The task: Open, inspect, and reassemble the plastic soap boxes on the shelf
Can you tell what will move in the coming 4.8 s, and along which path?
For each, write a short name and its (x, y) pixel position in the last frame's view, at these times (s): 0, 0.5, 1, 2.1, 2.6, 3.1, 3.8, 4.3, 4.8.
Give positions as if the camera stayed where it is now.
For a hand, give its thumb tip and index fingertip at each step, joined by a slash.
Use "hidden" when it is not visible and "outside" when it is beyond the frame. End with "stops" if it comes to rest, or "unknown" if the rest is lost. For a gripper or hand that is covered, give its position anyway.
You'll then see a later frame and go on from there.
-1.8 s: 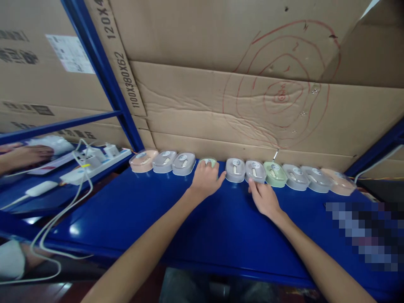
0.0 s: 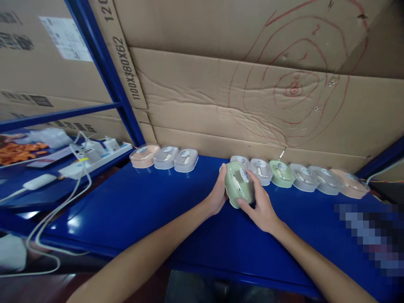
green soap box body: (238, 185) (206, 164) (211, 166) (257, 177) (267, 173) (255, 177) (237, 181) (216, 167) (205, 162)
clear lid of green soap box: (241, 183) (242, 183) (235, 195) (241, 202) (241, 202) (241, 202) (241, 202) (235, 195) (246, 185)
cream soap box tray: hidden hidden hidden (235, 178) (216, 168) (232, 178) hidden hidden hidden
left hand: (223, 162)/(245, 169) (187, 150)/(202, 150) (194, 151)/(208, 153) (233, 165)/(240, 170) (205, 152)/(222, 156) (225, 163)/(241, 165) (233, 174)/(248, 174) (209, 152)/(217, 155) (198, 149)/(203, 151)
right hand: (236, 198)/(245, 170) (241, 199)/(248, 172) (237, 209)/(238, 180) (269, 176)/(254, 168) (282, 174)/(267, 161) unknown

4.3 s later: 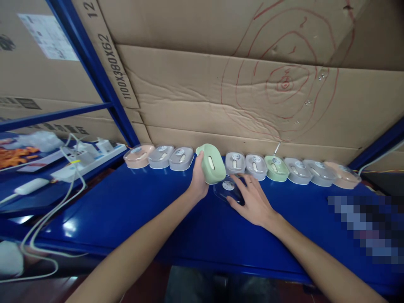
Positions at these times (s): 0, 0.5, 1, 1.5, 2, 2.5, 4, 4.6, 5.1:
green soap box body: (211, 163) (201, 159) (231, 178) (231, 179) (229, 177) (235, 177) (215, 167) (215, 161) (215, 161)
clear lid of green soap box: (229, 189) (239, 179) (243, 175) (242, 175) (232, 164) (247, 157) (209, 160) (209, 149) (209, 149)
grey soap box body: (181, 159) (181, 159) (181, 159) (181, 159) (181, 159) (181, 159) (181, 159) (181, 159) (198, 180)
clear lid of grey soap box: (181, 156) (181, 156) (181, 156) (181, 156) (181, 156) (181, 156) (181, 156) (181, 156) (199, 177)
left hand: (204, 149)/(212, 152) (192, 146)/(197, 148) (232, 172)/(230, 154) (232, 173)/(228, 156) (239, 174)/(231, 161) (229, 173)/(233, 171) (219, 172)/(213, 162) (210, 159)/(205, 147) (198, 157)/(199, 156)
right hand: (228, 197)/(228, 175) (237, 185)/(240, 167) (239, 187)/(249, 163) (237, 190)/(247, 165) (242, 183)/(240, 164) (241, 180)/(242, 172) (241, 184)/(239, 178) (241, 183)/(239, 179) (239, 185)/(236, 182)

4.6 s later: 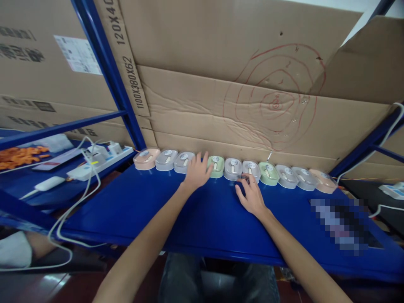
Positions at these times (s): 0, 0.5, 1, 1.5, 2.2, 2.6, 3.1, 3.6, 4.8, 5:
grey soap box body: (183, 163) (200, 182) (205, 190) (211, 183) (216, 178) (215, 178) (187, 161) (195, 165) (235, 173) (228, 175)
clear lid of grey soap box: (184, 160) (201, 180) (206, 187) (211, 181) (217, 177) (218, 176) (219, 179) (217, 186) stops
left hand: (211, 164)/(207, 153) (201, 162)/(201, 161) (201, 170)/(203, 174) (194, 156)/(200, 164) (205, 161)/(220, 165) (204, 160)/(218, 164) (171, 150)/(188, 149) (182, 152)/(196, 153) (192, 154)/(210, 157) (194, 156)/(214, 158)
right hand: (237, 186)/(236, 183) (235, 187)/(233, 185) (201, 209)/(207, 181) (211, 196)/(217, 173) (211, 189)/(224, 171) (214, 187)/(225, 171) (222, 187)/(222, 172) (222, 196)/(217, 180) (236, 174)/(235, 163) (227, 180)/(231, 164)

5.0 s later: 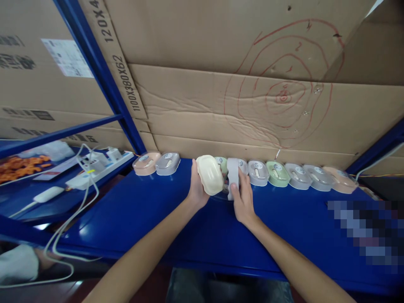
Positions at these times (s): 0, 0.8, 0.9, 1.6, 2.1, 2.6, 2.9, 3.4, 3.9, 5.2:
grey soap box body: (234, 178) (221, 182) (221, 182) (202, 169) (198, 169) (217, 182) (220, 184) (220, 185) (222, 184) (217, 180)
clear lid of grey soap box: (223, 193) hidden hidden (221, 191) (222, 190) (230, 180) (228, 183) (228, 183) (229, 183) (219, 179)
cream soap box tray: (210, 175) (215, 185) hidden hidden hidden hidden hidden hidden hidden hidden
left hand: (195, 159)/(217, 160) (211, 168)/(229, 169) (211, 169)/(229, 171) (189, 155)/(204, 156) (184, 156)/(197, 154) (213, 168)/(220, 166) (218, 174)/(223, 168) (219, 174)/(223, 165) (223, 175)/(224, 163) unknown
right hand: (232, 184)/(236, 166) (222, 194)/(228, 169) (222, 194)/(227, 170) (220, 194)/(222, 185) (217, 197)/(224, 182) (227, 186)/(235, 167) (225, 189)/(235, 168) (225, 189)/(235, 168) (224, 192)/(236, 170) (225, 182)/(223, 180)

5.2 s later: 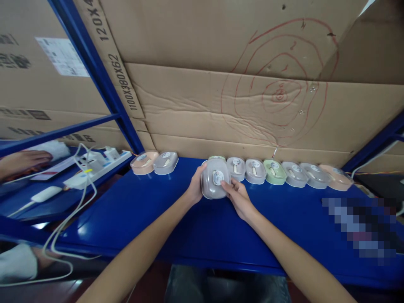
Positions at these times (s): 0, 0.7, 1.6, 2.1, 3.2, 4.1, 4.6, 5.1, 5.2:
grey soap box body: (215, 178) (201, 160) (196, 170) stops
clear lid of grey soap box: (216, 178) (199, 159) (195, 167) (197, 165) (195, 165) stops
grey soap box body: (165, 163) (165, 163) (165, 163) (165, 163) (165, 163) (165, 163) (172, 166) (183, 153) (199, 156)
clear lid of grey soap box: (165, 160) (165, 160) (165, 160) (165, 160) (165, 160) (166, 159) (173, 162) (183, 150) (199, 154)
right hand: (222, 181)/(221, 179) (231, 175)/(225, 176) (233, 175)/(220, 184) (232, 175)/(220, 185) (231, 176)/(220, 187) (230, 177)/(220, 188) (230, 177)/(220, 188) (225, 179)/(221, 184) (226, 178)/(223, 179)

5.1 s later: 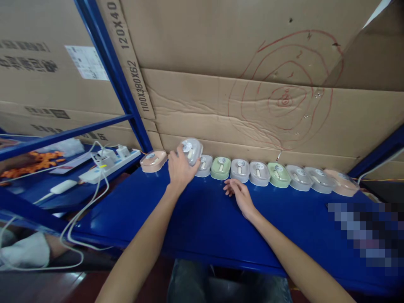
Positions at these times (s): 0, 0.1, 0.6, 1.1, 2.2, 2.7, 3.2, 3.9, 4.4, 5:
grey soap box body: (191, 152) (206, 156) (234, 175) (223, 183) (216, 184) (188, 164) (205, 168) (236, 174) (235, 175) (218, 180)
clear lid of grey soap box: (190, 150) (205, 154) (234, 173) (224, 181) (225, 183) (222, 191) (221, 191) (223, 191) (223, 191) hidden
left hand: (198, 160)/(183, 148) (209, 165)/(197, 148) (236, 186)/(229, 165) (216, 165)/(224, 169) (213, 162)/(226, 168) (169, 151)/(182, 152) unknown
right hand: (230, 179)/(225, 184) (231, 178)/(227, 179) (239, 176)/(238, 170) (231, 179)/(227, 174) (219, 193)/(232, 167) (227, 202)/(220, 183) (224, 196)/(221, 177) (238, 180)/(232, 169) (237, 182)/(232, 171) (214, 194)/(219, 172)

